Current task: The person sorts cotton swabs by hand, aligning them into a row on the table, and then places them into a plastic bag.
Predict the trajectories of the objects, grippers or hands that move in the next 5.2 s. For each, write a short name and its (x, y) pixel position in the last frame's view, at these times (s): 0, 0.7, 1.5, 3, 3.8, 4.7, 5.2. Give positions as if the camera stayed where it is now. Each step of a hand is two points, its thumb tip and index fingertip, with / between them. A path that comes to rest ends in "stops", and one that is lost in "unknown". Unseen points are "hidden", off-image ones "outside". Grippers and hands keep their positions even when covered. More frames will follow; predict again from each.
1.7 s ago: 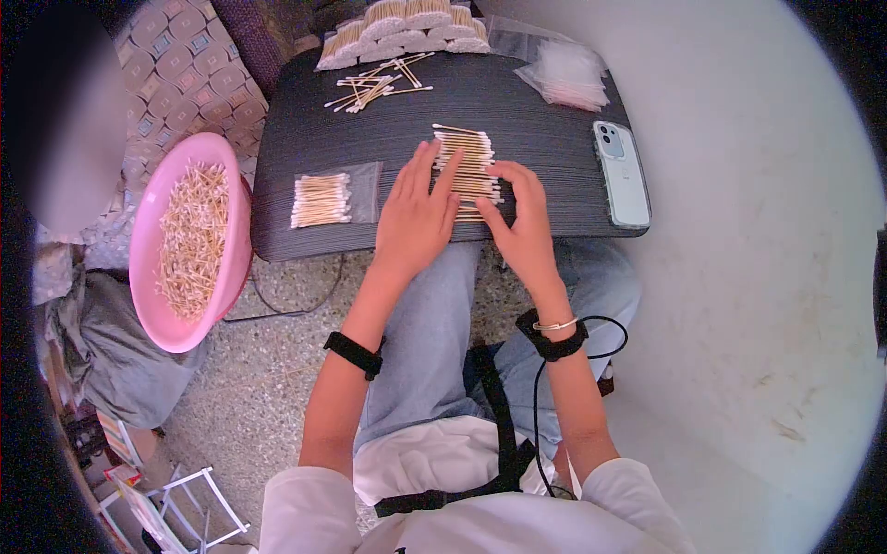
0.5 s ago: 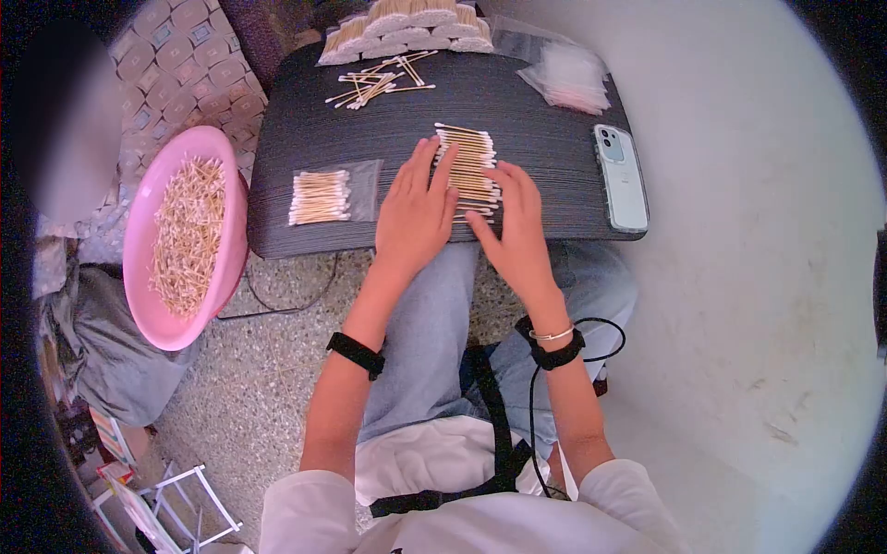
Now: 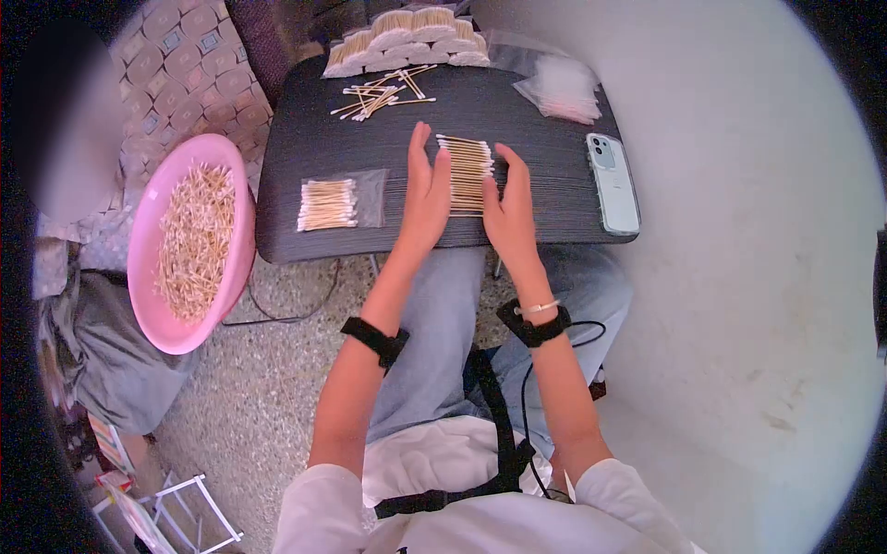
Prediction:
small bunch of cotton swabs: (467, 195) (468, 197) (468, 191) hidden (461, 218) (461, 290) (450, 300)
left hand: (440, 150)/(421, 123) (465, 239)/(466, 194) (458, 210)/(463, 167) (447, 220)/(446, 212) (445, 228)/(447, 214) (474, 291)/(484, 268) (455, 270)/(434, 288)
right hand: (486, 177)/(499, 147) (474, 239)/(478, 194) (474, 217)/(477, 175) (468, 218)/(469, 209) (474, 225)/(475, 218) (459, 307)/(458, 319) (442, 307)/(449, 310)

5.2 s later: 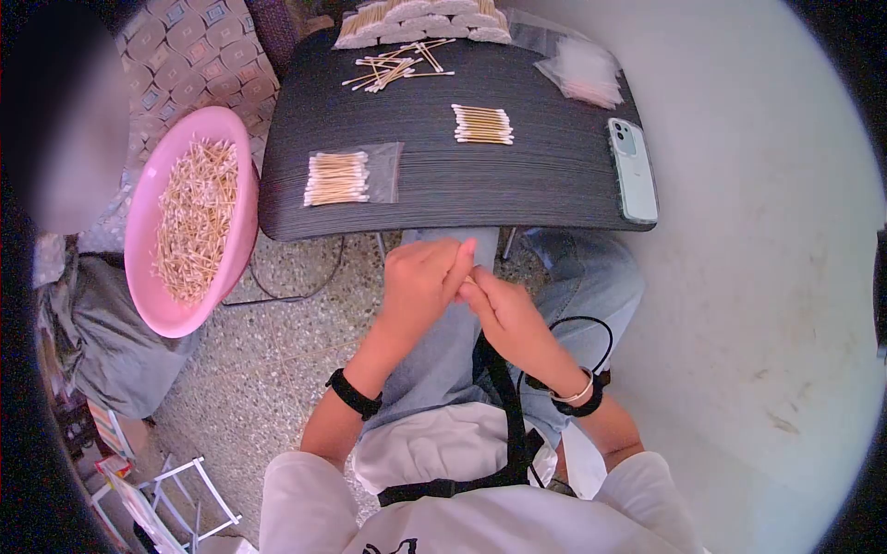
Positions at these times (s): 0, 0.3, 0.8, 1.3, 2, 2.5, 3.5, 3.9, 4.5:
small bunch of cotton swabs: (468, 283) (465, 277) (459, 267) (417, 221) (382, 205) hidden hidden (391, 205) hidden
clear plastic bag of cotton swabs: (351, 175) (351, 175) (349, 178) (348, 197) (350, 201) (355, 197) (357, 202) (358, 201) (351, 197)
left hand: (475, 251)/(451, 270) (462, 261)/(443, 269) (394, 187)/(360, 160) (379, 214)/(374, 189) (370, 199)/(372, 189) (376, 204)/(379, 181) (390, 218)/(389, 188) (408, 212)/(390, 184) (384, 195)/(382, 160)
right hand: (460, 290)/(466, 293) (457, 295)/(456, 315) (462, 279)/(465, 293) (415, 233)/(432, 240) (387, 206)/(399, 238) (383, 194)/(396, 205) (397, 209)/(393, 189) (402, 191)/(398, 181) (406, 198)/(409, 192)

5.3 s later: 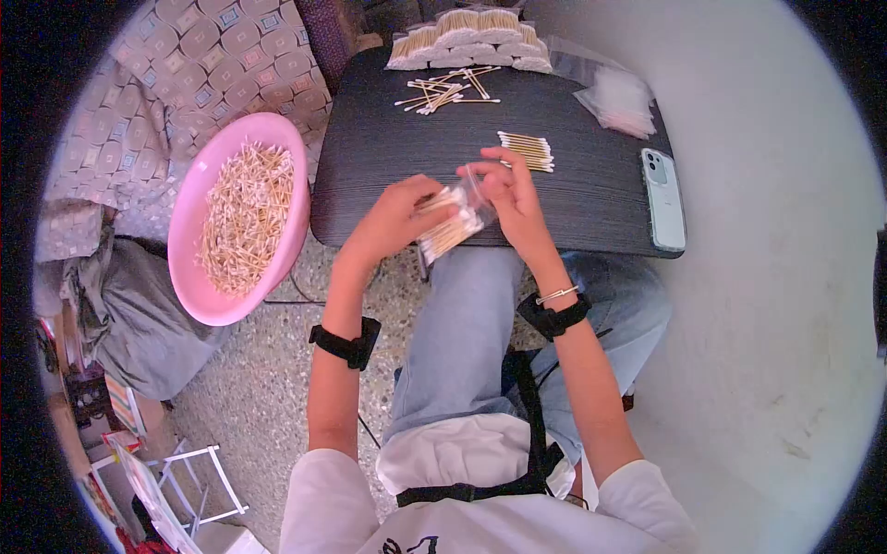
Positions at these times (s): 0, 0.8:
clear plastic bag of cotton swabs: (452, 216) (463, 187)
left hand: (449, 209)/(443, 197) (445, 165)/(458, 160)

